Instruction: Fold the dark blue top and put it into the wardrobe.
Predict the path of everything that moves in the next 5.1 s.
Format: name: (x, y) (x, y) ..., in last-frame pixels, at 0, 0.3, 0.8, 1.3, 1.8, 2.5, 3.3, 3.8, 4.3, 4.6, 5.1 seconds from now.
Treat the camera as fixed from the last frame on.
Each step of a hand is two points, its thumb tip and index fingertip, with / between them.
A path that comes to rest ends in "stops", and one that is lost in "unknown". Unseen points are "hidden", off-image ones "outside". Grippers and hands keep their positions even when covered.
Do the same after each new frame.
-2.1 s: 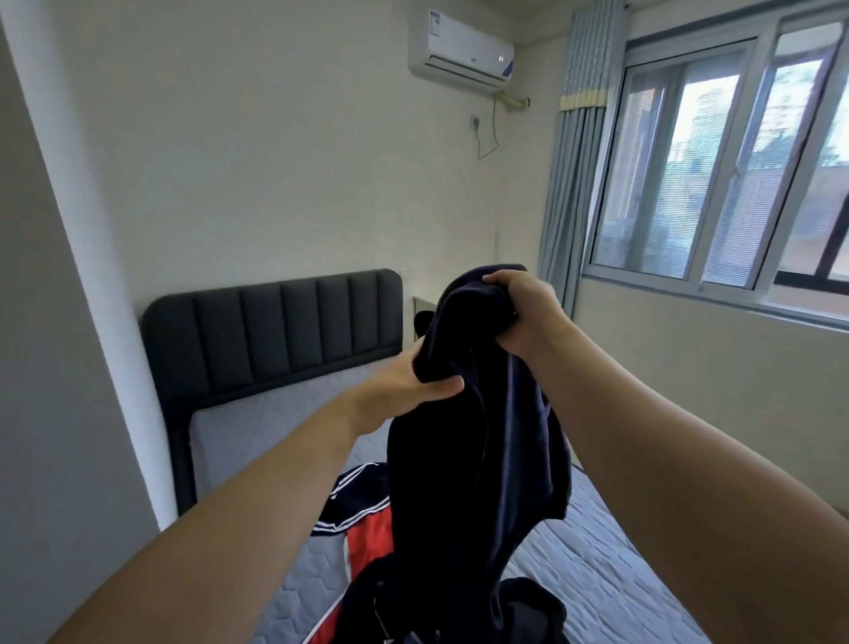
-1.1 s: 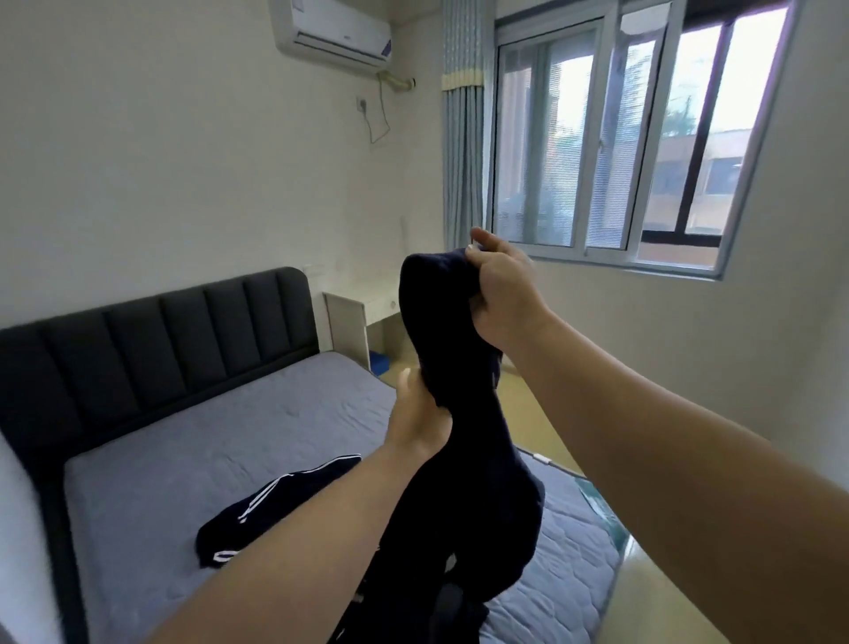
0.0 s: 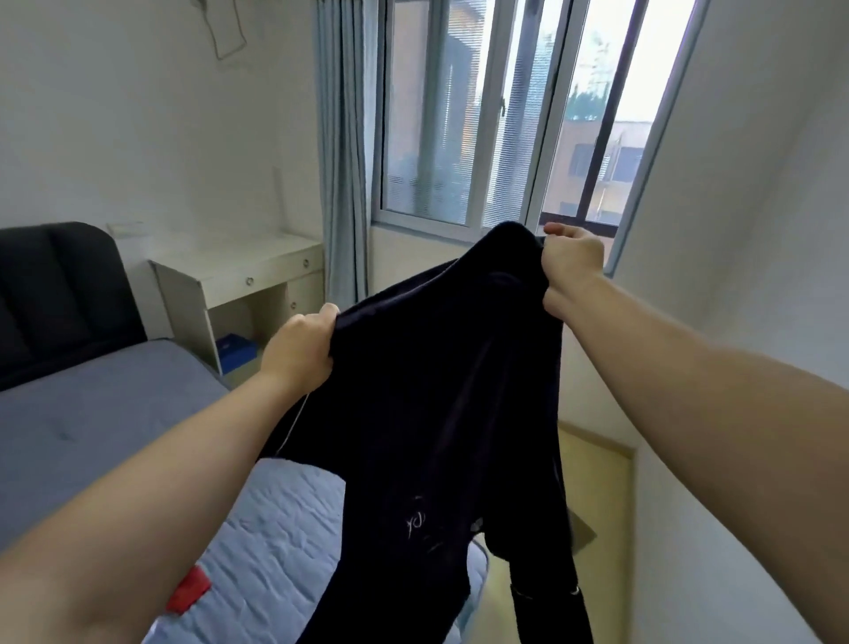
dark blue velvet top: (444, 418) (457, 350) (437, 320) (374, 377) (343, 384) (409, 475) (409, 557) (228, 312) (221, 382) (269, 524) (306, 567)
left hand: (325, 352)/(330, 330) (353, 311)/(365, 309) (429, 290)/(404, 260) (330, 248)/(314, 259) (267, 273)/(268, 291) (333, 533)/(333, 539) (314, 613)/(309, 620) (78, 312)/(76, 295) (134, 474)/(130, 451) outside/(237, 617) outside
right hand: (551, 260)/(542, 229) (557, 256)/(555, 249) (436, 188)/(434, 180) (378, 260)/(377, 270) (361, 328)/(347, 329) (426, 415)/(421, 425) (442, 473)/(426, 480) (296, 253)/(288, 250) (307, 361)/(297, 360) (358, 500)/(345, 500) (410, 554)/(404, 559)

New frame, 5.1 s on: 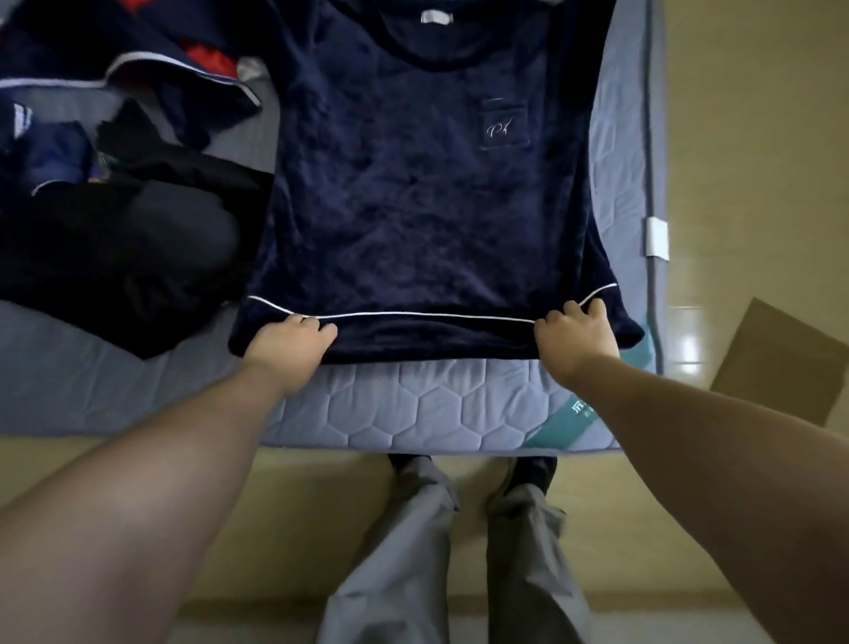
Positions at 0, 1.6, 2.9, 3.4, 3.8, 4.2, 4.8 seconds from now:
dark blue velvet top: (431, 186) (464, 189) (454, 221) (461, 265) (457, 265) (460, 256) (462, 249)
left hand: (295, 350)/(318, 337) (601, 139)/(580, 124) (469, 276)/(453, 272) (373, 222)/(376, 244) unknown
right hand: (563, 342)/(549, 332) (600, 60)/(626, 58) (466, 191)/(428, 175) (532, 211)/(502, 200) (538, 214)/(503, 200) (501, 179)/(500, 170) (511, 160)/(510, 114)

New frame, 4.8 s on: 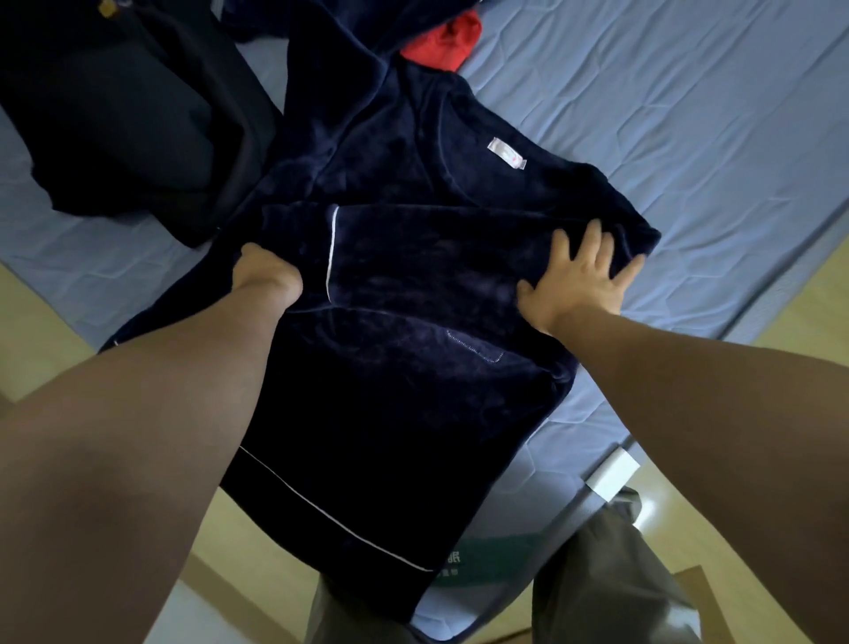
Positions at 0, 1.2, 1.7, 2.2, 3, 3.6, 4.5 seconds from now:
dark blue velvet top: (405, 332) (364, 311) (361, 314) (348, 301) (394, 319) (403, 329) (405, 328)
left hand: (279, 274)/(247, 253) (302, 86)/(310, 99) unknown
right hand: (525, 281)/(564, 232) (417, 311)/(393, 244) (414, 310)/(393, 242) (413, 308)/(389, 243) (496, 202)/(493, 140) (500, 386)/(519, 375) (536, 311)/(538, 348)

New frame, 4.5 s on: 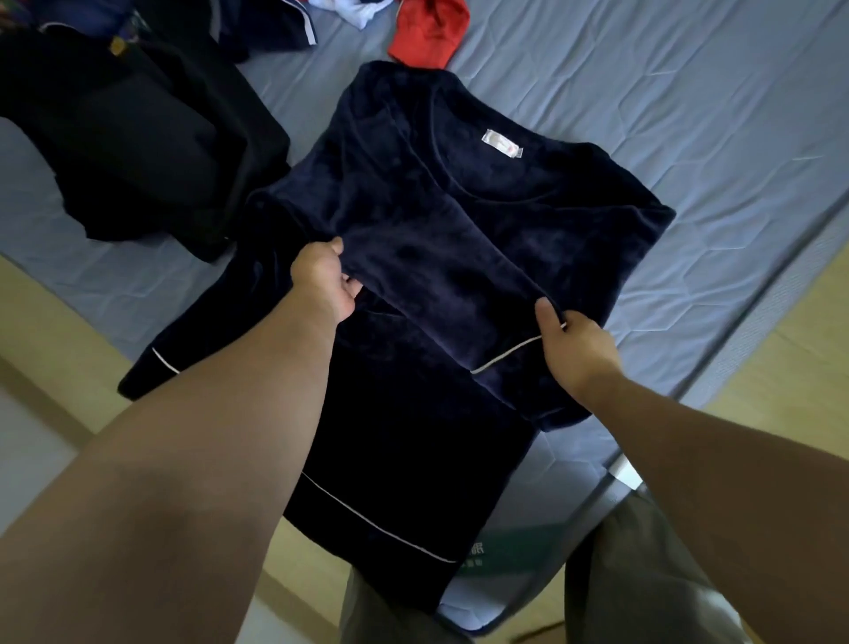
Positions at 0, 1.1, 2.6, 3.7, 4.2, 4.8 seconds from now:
dark blue velvet top: (411, 325) (399, 319) (451, 293) (459, 314) (426, 330) (469, 344)
left hand: (348, 251)/(351, 245) (310, 228)/(291, 225) (426, 92)/(420, 93) (260, 259)/(274, 234) (283, 354)/(289, 319) (414, 240)/(451, 207)
right hand: (540, 299)/(547, 337) (497, 332)/(492, 343) (657, 217)/(658, 221) (520, 474)/(507, 482) (421, 467)/(451, 452) (534, 379)/(551, 339)

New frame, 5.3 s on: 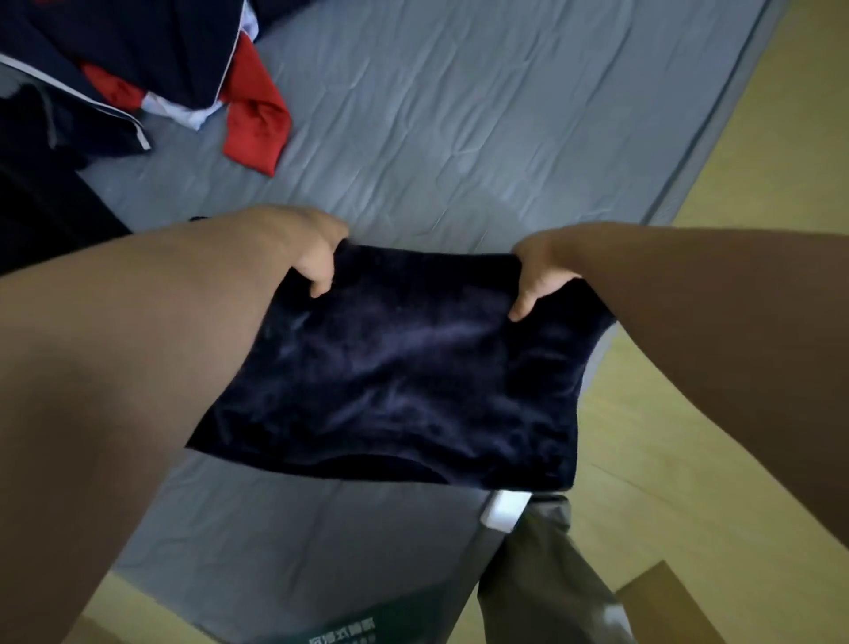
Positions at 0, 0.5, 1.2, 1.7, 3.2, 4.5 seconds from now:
dark blue velvet top: (405, 361) (377, 324) (366, 366) (364, 392) (376, 391) (344, 436)
left hand: (307, 301)/(327, 259) (240, 253)/(252, 231) (207, 427)/(225, 384) (293, 389)/(267, 415) (381, 393)/(381, 376) (210, 407)/(307, 415)
right hand: (505, 324)/(521, 292) (482, 266)/(495, 219) (520, 379)/(506, 332) (465, 371)/(505, 407) (516, 368)/(531, 357) (258, 477)/(276, 436)

